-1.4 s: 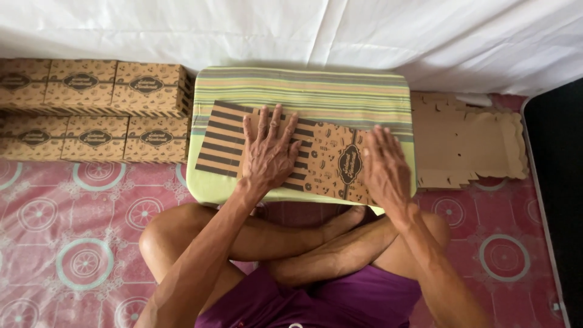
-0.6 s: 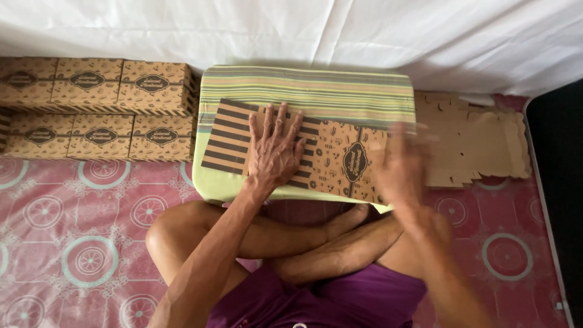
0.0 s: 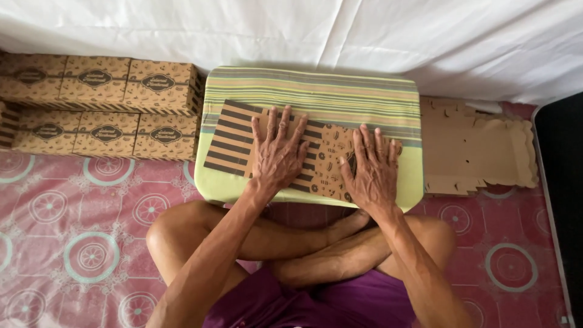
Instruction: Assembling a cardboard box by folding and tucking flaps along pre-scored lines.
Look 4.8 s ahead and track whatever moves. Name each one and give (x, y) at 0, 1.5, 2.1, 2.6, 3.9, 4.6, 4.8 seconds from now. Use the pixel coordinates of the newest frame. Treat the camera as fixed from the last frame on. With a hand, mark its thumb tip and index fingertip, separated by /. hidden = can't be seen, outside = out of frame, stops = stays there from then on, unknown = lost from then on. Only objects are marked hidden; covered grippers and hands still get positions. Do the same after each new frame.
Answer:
left hand: (307, 142)/(305, 116) (255, 131)/(230, 101) (252, 129)/(233, 99) (253, 130)/(234, 101) (295, 163)/(289, 138) (267, 133)/(255, 106) (252, 134)/(236, 105)
right hand: (343, 159)/(356, 131) (307, 160)/(331, 128) (316, 165)/(331, 130) (368, 179)/(383, 145) (338, 166)/(337, 140) (331, 151)/(338, 119) (332, 150)/(339, 118)

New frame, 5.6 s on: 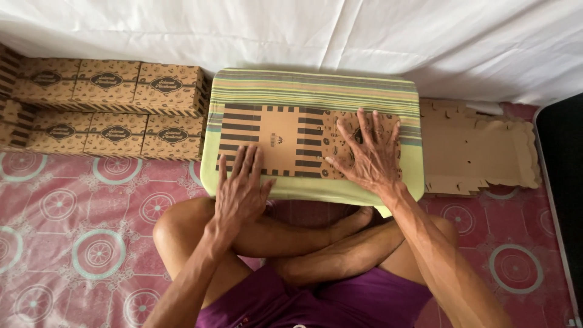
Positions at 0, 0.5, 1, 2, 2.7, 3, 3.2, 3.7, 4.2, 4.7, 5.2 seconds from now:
left hand: (276, 179)/(261, 150) (298, 128)/(283, 103) (320, 170)/(315, 143) (321, 136)/(309, 108) (327, 143)/(316, 112) (317, 142)/(305, 113) (285, 134)/(270, 107) (280, 135)/(264, 106) (354, 148)/(343, 118) (357, 203)/(345, 160) (307, 200)/(305, 168)
right hand: (329, 158)/(338, 120) (331, 154)/(339, 120) (332, 132)/(339, 108) (338, 168)/(336, 144) (340, 136)/(349, 106) (343, 139)/(352, 109) (352, 144)/(360, 113) (356, 148)/(365, 117) stops

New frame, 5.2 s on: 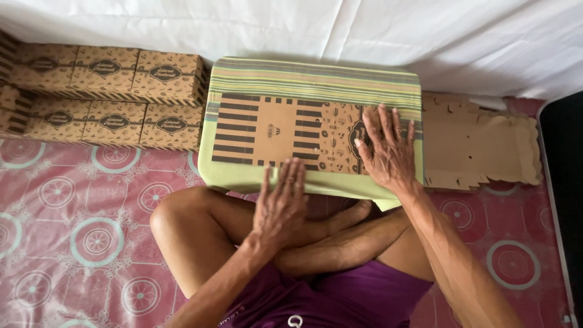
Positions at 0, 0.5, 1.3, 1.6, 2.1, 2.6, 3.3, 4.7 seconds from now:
left hand: (305, 194)/(304, 161) (226, 181)/(222, 155) (303, 139)/(304, 113) (313, 127)/(315, 103) (315, 126)/(306, 99) (275, 124)/(259, 97) (259, 129)/(246, 101) (256, 128)/(247, 99)
right hand: (358, 141)/(366, 113) (356, 142)/(363, 113) (316, 140)/(318, 111) (319, 136)/(318, 109) (322, 127)/(329, 100) (322, 133)/(337, 104) (338, 139)/(349, 110) (297, 181)/(304, 144)

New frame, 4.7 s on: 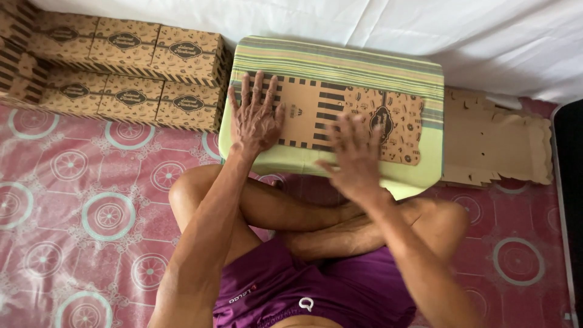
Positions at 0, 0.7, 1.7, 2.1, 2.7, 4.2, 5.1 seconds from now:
left hand: (282, 106)/(274, 78) (283, 106)/(277, 81) (285, 106)/(277, 81) (285, 106)/(278, 81) (290, 115)/(289, 97) (278, 142)/(270, 147) (211, 92)/(201, 98)
right hand: (318, 159)/(328, 123) (311, 176)/(313, 147) (410, 187)/(418, 163) (407, 147)/(415, 129) (384, 117)/(391, 97) stops

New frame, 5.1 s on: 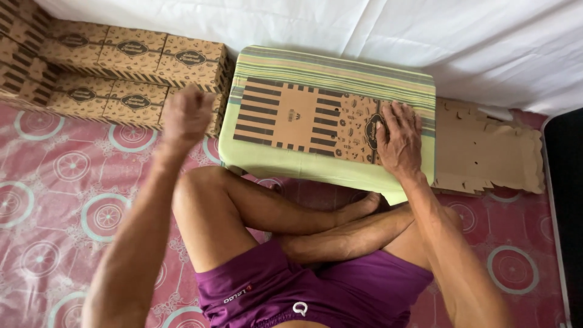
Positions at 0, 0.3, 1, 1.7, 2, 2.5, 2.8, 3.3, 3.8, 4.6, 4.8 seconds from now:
left hand: (210, 97)/(201, 102) (316, 114)/(302, 83) (314, 120)/(304, 93) (316, 121)/(306, 94) (315, 121)/(306, 94) (314, 121)/(305, 95) (312, 119)/(304, 96) (343, 104)/(333, 103) (328, 99)/(326, 99) (235, 80)/(234, 86) (220, 59)/(204, 50)
right hand: (379, 122)/(383, 106) (379, 124)/(382, 106) (313, 150)/(325, 158) (382, 162)/(386, 167) (414, 170)/(422, 176) (363, 124)/(373, 102) (343, 131)/(356, 103) (341, 132)/(353, 103) (341, 133)/(349, 106) stops

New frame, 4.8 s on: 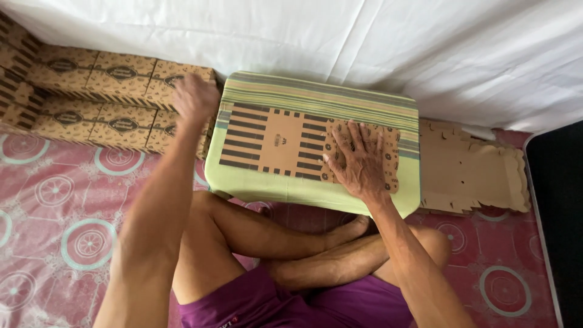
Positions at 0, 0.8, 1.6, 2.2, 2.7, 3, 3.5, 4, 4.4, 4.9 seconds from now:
printed cardboard box blank: (312, 147) (312, 145) (313, 144) (312, 145) (311, 143) (311, 144) (314, 144) (312, 108) (324, 159) (327, 164)
left hand: (207, 83)/(191, 75) (318, 142)/(311, 114) (319, 140)/(311, 114) (319, 141)/(311, 116) (312, 140)/(307, 113) (268, 125)/(263, 91) (248, 117)/(241, 97) (219, 113)/(208, 111) (267, 221)/(265, 196) (245, 174)/(237, 148)
right hand: (325, 156)/(334, 130) (338, 117)/(345, 117) (374, 118)/(384, 118) (394, 128)/(396, 126) (371, 135)/(379, 119) (374, 133)/(377, 120) (383, 120)/(382, 114) (408, 97)/(406, 97) (402, 168)/(400, 149) (363, 191)/(369, 172)

